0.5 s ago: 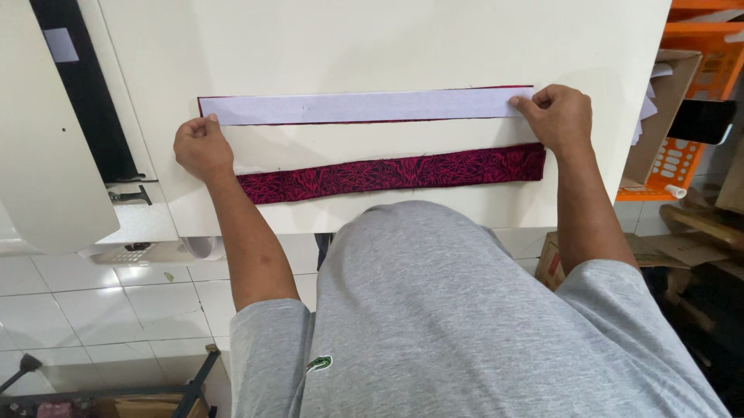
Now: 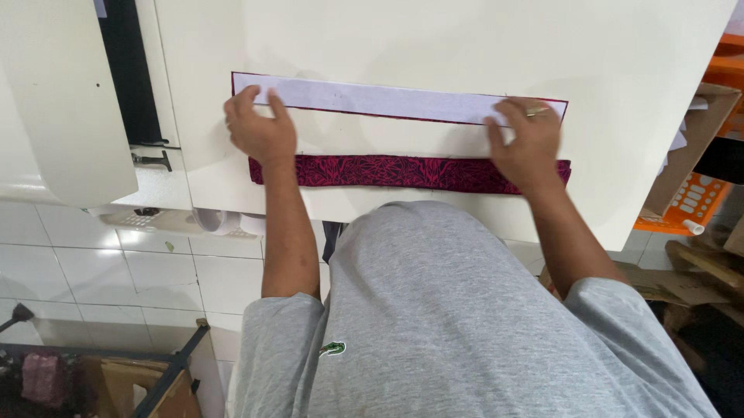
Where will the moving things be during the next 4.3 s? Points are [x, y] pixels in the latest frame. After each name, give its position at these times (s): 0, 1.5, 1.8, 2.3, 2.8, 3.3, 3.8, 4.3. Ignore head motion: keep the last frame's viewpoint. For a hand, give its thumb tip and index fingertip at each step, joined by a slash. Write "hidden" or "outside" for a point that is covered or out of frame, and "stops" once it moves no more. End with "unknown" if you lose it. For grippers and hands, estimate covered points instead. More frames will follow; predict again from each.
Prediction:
white interfacing strip layered on magenta fabric: [398, 102] [382, 105] [383, 106] [385, 110] [385, 111] [390, 104] stops
left hand: [274, 94]/[257, 90] [335, 107]/[285, 92] [340, 105]/[286, 91] [351, 108]/[285, 90] stops
right hand: [488, 119]/[496, 111] [376, 109]/[389, 100] [377, 111]/[393, 101] [438, 128]/[453, 118] [508, 139]/[520, 130] [523, 124]/[534, 112] [540, 118]/[551, 118] [554, 123]/[561, 120]

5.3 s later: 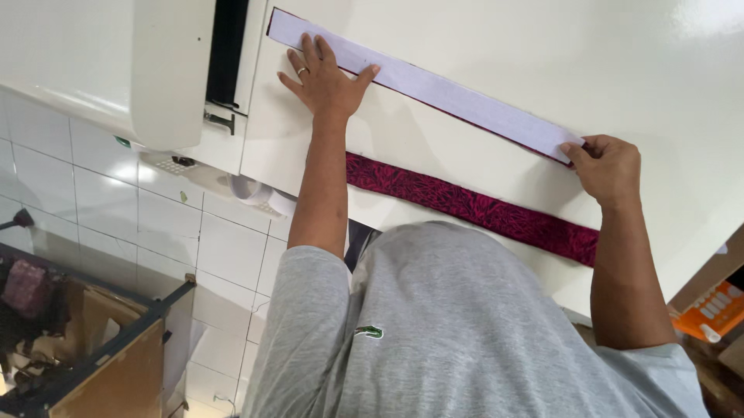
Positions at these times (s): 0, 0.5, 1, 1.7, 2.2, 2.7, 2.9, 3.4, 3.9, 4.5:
white interfacing strip layered on magenta fabric: [421, 85] [372, 46] [356, 36] [342, 31] [329, 27] [327, 26] [321, 22] [319, 21] [316, 21] [308, 20]
left hand: [377, 73]/[317, 39] [331, 25]/[269, 4] [311, 3]/outside [388, 79]/[367, 64] [358, 40]/[363, 51] [361, 44]/[364, 49] [358, 46]/[356, 50] [364, 57]/[321, 49] [406, 70]/[368, 42] [439, 96]/[403, 56]
right hand: [567, 145]/[574, 149] [522, 104]/[531, 109] [502, 92]/[513, 96] [487, 88]/[494, 91] [477, 80]/[484, 84] [465, 71]/[468, 79] [459, 69]/[463, 77] [446, 68]/[452, 75] [440, 70]/[452, 68] [641, 143]/[641, 138]

